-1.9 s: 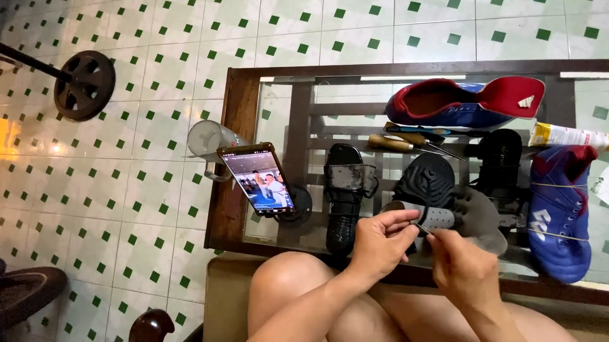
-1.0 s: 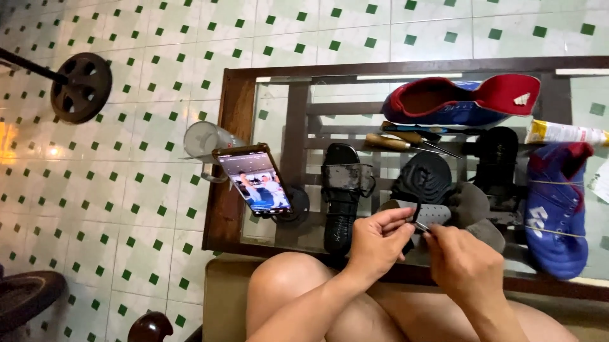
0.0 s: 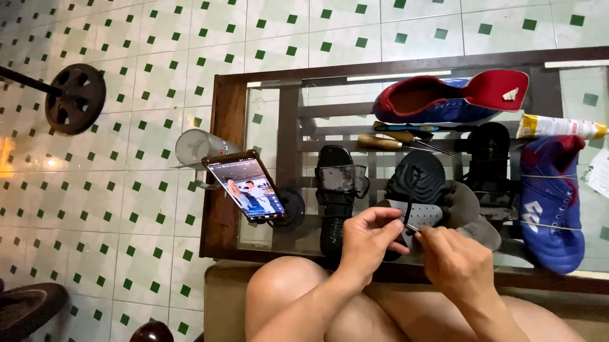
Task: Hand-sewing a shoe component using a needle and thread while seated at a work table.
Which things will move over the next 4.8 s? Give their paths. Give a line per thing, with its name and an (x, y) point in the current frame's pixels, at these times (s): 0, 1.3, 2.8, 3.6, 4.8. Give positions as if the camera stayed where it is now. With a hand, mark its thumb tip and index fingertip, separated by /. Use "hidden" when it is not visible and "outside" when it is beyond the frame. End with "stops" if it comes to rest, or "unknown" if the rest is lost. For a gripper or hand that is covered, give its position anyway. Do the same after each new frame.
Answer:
grey perforated sandal upper with black strap: (439, 214) (437, 210) (426, 205) (430, 182) (435, 188)
small metal needle tool: (412, 228) (413, 225) (430, 216) (430, 220) (423, 227)
left hand: (401, 222)/(402, 216) (397, 220)/(387, 203) (405, 213)/(415, 211) (408, 214)/(404, 241) (413, 226)/(411, 247)
right hand: (423, 232)/(424, 236) (426, 234)/(428, 226) (440, 231)/(438, 219) (445, 231)/(441, 222) (434, 236)/(432, 229)

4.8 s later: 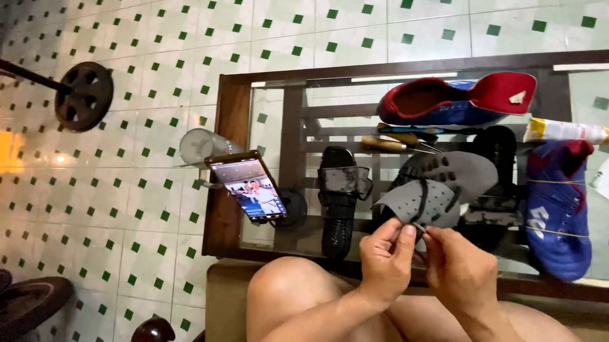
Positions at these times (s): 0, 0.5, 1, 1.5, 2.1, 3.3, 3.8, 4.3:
grey perforated sandal upper with black strap: (433, 190) (430, 190) (424, 189) (421, 189) (420, 190) (420, 187) (426, 190) (431, 182)
small metal needle tool: (421, 229) (421, 227) (415, 223) (425, 224) (419, 228) (421, 225) (427, 225) (440, 213)
left hand: (410, 227)/(408, 249) (412, 230)/(405, 254) (409, 226)/(410, 243) (399, 219)/(402, 238) (400, 224)/(407, 244) (405, 223)/(403, 246) (413, 225)/(409, 246) (262, 209)/(214, 189)
right hand: (432, 238)/(429, 231) (426, 235)/(433, 228) (439, 231)/(426, 222) (443, 236)/(439, 219) (442, 238)/(433, 225) (431, 241)/(429, 230) (436, 236)/(431, 235) (444, 222)/(439, 222)

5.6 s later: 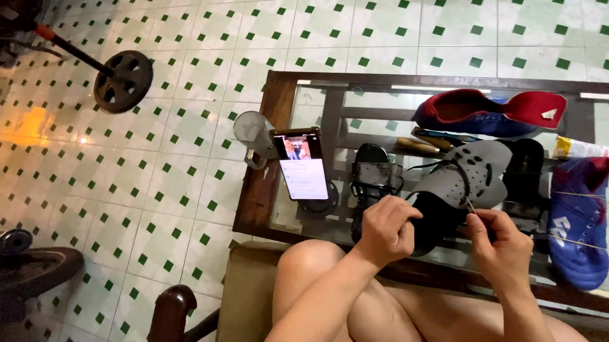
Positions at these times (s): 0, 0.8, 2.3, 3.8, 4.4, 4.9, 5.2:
left hand: (402, 217)/(416, 217) (414, 210)/(417, 206) (399, 216)/(400, 203) (391, 231)/(401, 238) (412, 216)/(419, 233) (416, 218)/(411, 224) (420, 220)/(416, 222)

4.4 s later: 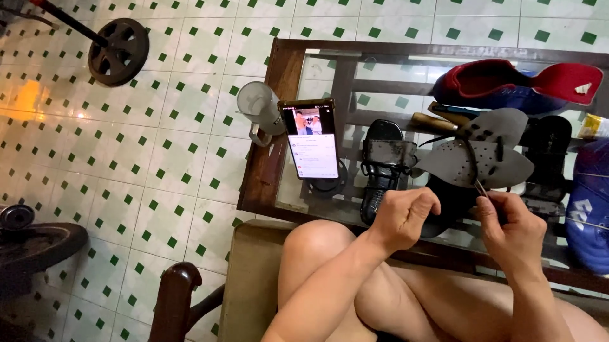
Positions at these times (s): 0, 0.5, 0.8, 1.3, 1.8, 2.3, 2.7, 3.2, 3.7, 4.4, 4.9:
left hand: (430, 198)/(435, 215) (432, 199)/(427, 206) (437, 201)/(433, 204) (432, 197)/(434, 201) (432, 198)/(427, 205) (392, 196)/(401, 198) (395, 196)/(409, 193) (392, 199)/(410, 195) (300, 168)/(282, 137) (294, 154)/(296, 145) (290, 151)/(294, 146)

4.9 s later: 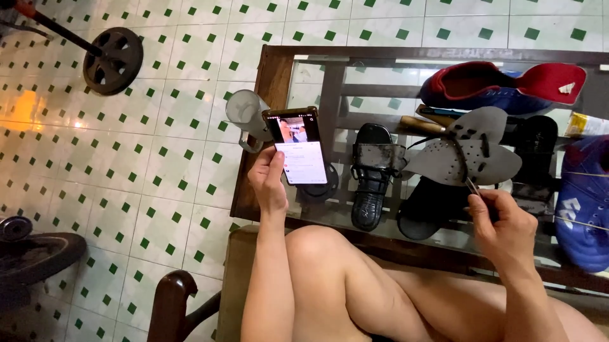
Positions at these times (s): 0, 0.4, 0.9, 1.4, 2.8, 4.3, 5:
left hand: (280, 155)/(285, 149) (273, 160)/(278, 147) (280, 168)/(279, 151) (279, 168)/(282, 153) (257, 134)/(269, 123) (260, 139)/(269, 128) (263, 137)/(271, 130)

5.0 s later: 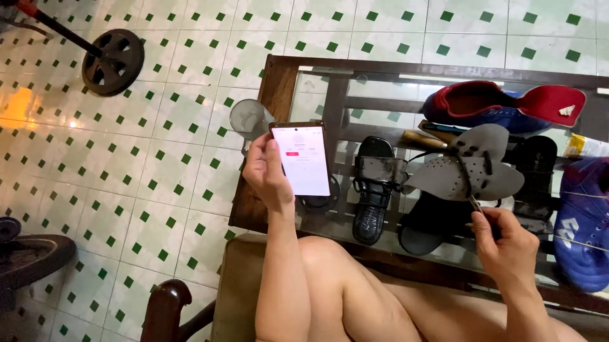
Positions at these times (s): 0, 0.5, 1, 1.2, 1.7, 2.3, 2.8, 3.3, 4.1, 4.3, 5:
left hand: (271, 143)/(278, 137) (281, 145)/(277, 134) (279, 145)/(274, 132) (269, 148)/(272, 133) (257, 153)/(269, 137) (255, 151)/(271, 137) (329, 162)/(268, 126) (288, 160)/(273, 136) (304, 170)/(282, 141) (282, 161)/(268, 138) (258, 156)/(254, 162)

